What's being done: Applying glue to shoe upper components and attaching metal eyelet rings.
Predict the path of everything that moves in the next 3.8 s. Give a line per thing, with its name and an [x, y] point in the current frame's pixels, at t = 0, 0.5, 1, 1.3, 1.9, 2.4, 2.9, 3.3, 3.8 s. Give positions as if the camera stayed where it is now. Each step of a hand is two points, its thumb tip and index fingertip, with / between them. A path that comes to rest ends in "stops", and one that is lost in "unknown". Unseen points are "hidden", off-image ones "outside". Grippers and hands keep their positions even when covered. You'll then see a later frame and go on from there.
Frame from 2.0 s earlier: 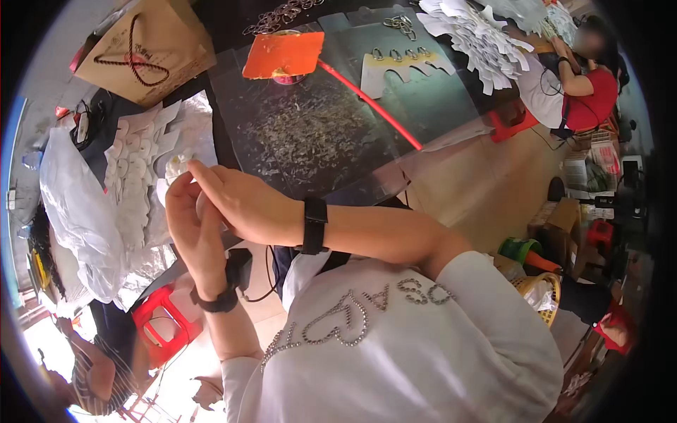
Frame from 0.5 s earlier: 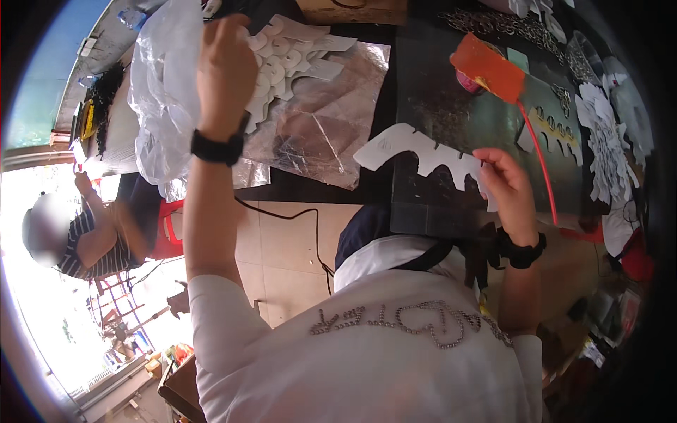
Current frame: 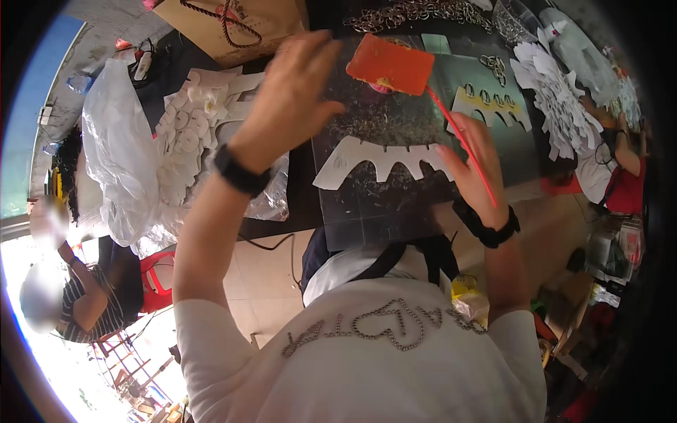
red-handled glue brush: [465, 146] [489, 87] [495, 84] [498, 76] [475, 37] [505, 78] [495, 95] [499, 110] [508, 108]
orange card lid: [390, 65] [403, 33] [413, 11] [420, 31] [416, 33] [417, 30] stops
small pink glue can: [381, 86] [381, 86] [381, 86] [381, 86] [402, 77] [405, 76] stops
left hand: [338, 98]/[339, 43] [384, 39]/[379, 36] [393, 19]/[388, 20] [404, 42]/[401, 42] [399, 42]/[394, 43] [402, 36]/[391, 44] [402, 36]/[392, 37] stops
right hand: [444, 146]/[452, 116] [500, 87]/[474, 84] [492, 98]/[476, 93] [481, 90]/[472, 86] [450, 31]/[444, 56] [528, 76]/[504, 82] [548, 107]/[523, 106] [551, 147]/[529, 142] [570, 132]/[542, 125]

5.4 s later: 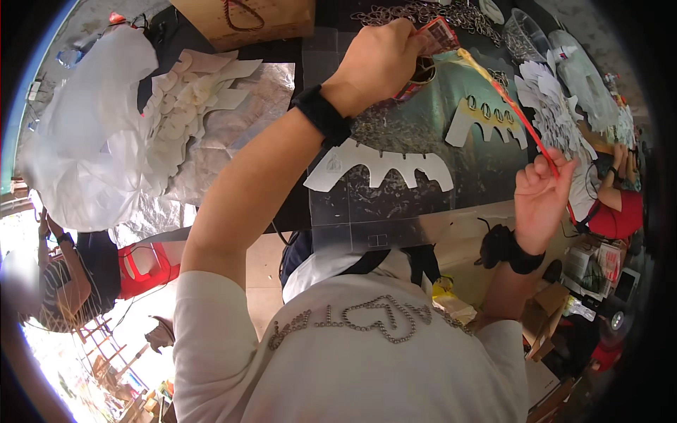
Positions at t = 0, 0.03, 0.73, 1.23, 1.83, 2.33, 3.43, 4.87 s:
red-handled glue brush: [524, 122] [524, 124] [507, 141] [538, 121] [520, 108] [516, 134] [513, 122] [506, 127]
orange card lid: [436, 37] [436, 38] [438, 64] [422, 43] [373, 27] [378, 20] [398, 66] [398, 66]
small pink glue can: [416, 79] [416, 79] [385, 48] [362, 29] [335, 13] [353, 20] [376, 83] [376, 83]
white plastic bag: [90, 132] [90, 132] [90, 132] [90, 132] [90, 132] [90, 132] [115, 71] [122, 37]
left hand: [421, 42]/[409, 42] [421, 43]/[409, 42] [433, 74]/[424, 61] [407, 47]/[411, 39] [268, 32]/outside [344, 25]/outside [155, 97]/[145, 72] [145, 16]/[149, 15]
right hand: [575, 166]/[550, 150] [574, 167]/[549, 150] [554, 134]/[540, 143] [579, 152]/[570, 152] [563, 145]/[555, 141] [557, 161]/[549, 160] [557, 157]/[548, 156] [554, 160]/[543, 159]

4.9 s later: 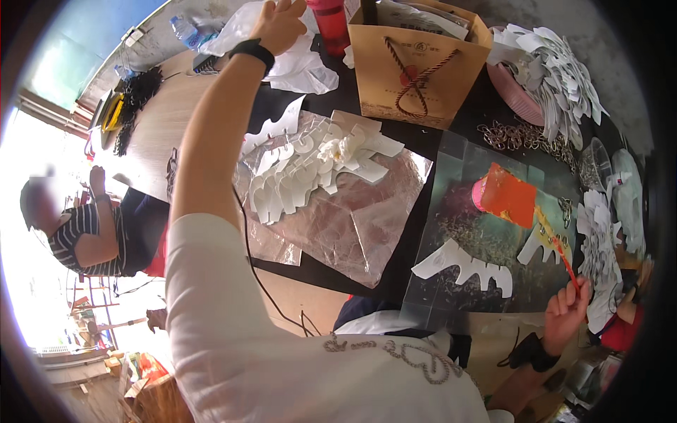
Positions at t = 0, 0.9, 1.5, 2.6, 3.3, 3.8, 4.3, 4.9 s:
red-handled glue brush: [561, 252] [558, 256] [560, 245] [507, 286] [536, 288] [541, 311] [534, 313] [507, 297]
white plastic bag: [277, 51] [288, 26] [297, 55] [297, 55] [297, 55] [297, 55] [297, 55] hidden
left hand: [289, 35]/[292, 36] [294, 34]/[295, 32] [266, 48]/[272, 29] [450, 319]/[465, 289] [446, 315]/[459, 286] unknown
right hand: [587, 283]/[579, 282] [584, 288]/[577, 285] [587, 284]/[579, 280] [539, 285]/[523, 286] [555, 295]/[552, 292] [549, 325]/[551, 322] [534, 339]/[533, 339] [524, 325]/[526, 317]

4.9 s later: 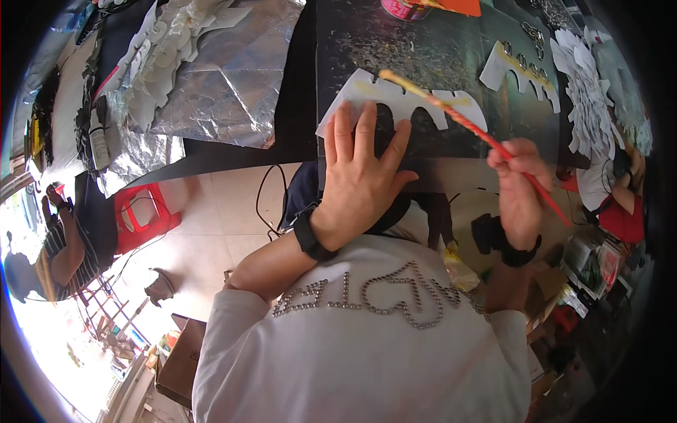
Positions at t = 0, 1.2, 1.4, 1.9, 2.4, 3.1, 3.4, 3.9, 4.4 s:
red-handled glue brush: [481, 134] [464, 115] [459, 120] [468, 116] [463, 121] [457, 144] [496, 118] [494, 108] [545, 116]
right hand: [519, 177]/[519, 163] [494, 131]/[482, 120] [489, 132]/[476, 121] [506, 129]/[488, 120] [508, 131]/[486, 121] [508, 161]/[489, 146] [572, 178]/[553, 147] [560, 147]/[534, 124] [593, 161]/[575, 136]

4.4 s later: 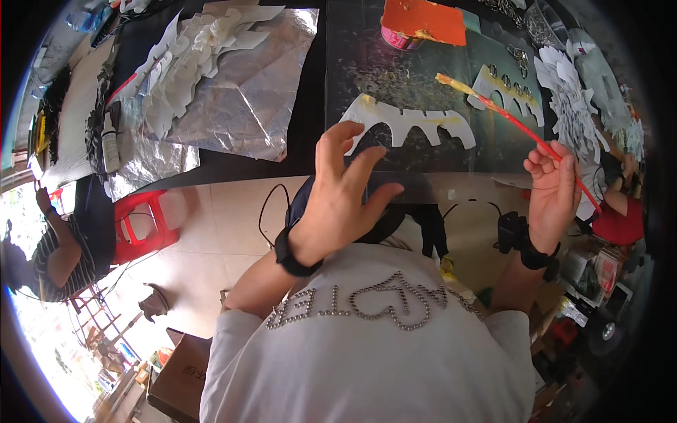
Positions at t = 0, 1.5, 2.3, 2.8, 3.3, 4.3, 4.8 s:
red-handled glue brush: [524, 128] [513, 36] [521, 67] [529, 115] [492, 143] [472, 143] [474, 138]
orange card lid: [424, 20] [434, 0] [444, 8] [432, 29] [443, 47] stops
left hand: [392, 188]/[384, 147] outside [423, 6]/[409, 1] [419, 46]/[413, 20] [388, 47]/[394, 27] [401, 207]/[403, 154] [398, 207]/[402, 154]
right hand: [570, 162]/[552, 142] [508, 23]/[491, 25] [551, 77]/[540, 67] [563, 142]/[557, 133] [537, 162]/[525, 156] [509, 144]/[496, 139] [520, 142]/[505, 138]

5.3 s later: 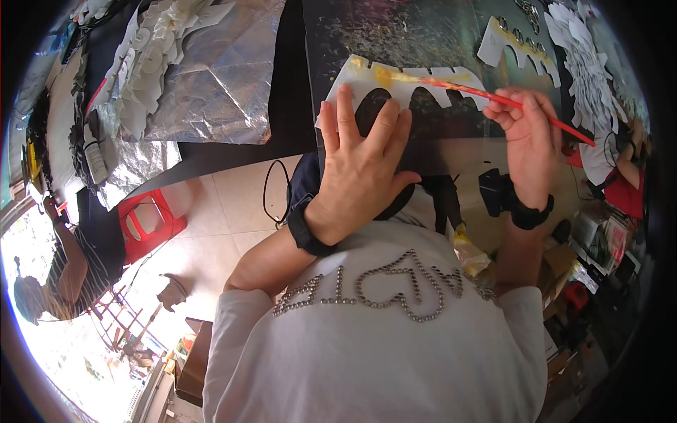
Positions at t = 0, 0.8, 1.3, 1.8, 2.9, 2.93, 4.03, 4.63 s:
red-handled glue brush: [487, 95] [480, 90] [468, 85] [472, 97] [506, 124] [504, 124] [509, 130] [519, 128]
right hand: [535, 100]/[517, 93] [529, 96]/[509, 88] [515, 90]/[494, 84] [533, 108]/[515, 101] [542, 150]/[540, 138] [535, 148]/[532, 137] [535, 144]/[531, 135] [550, 143]/[542, 132]

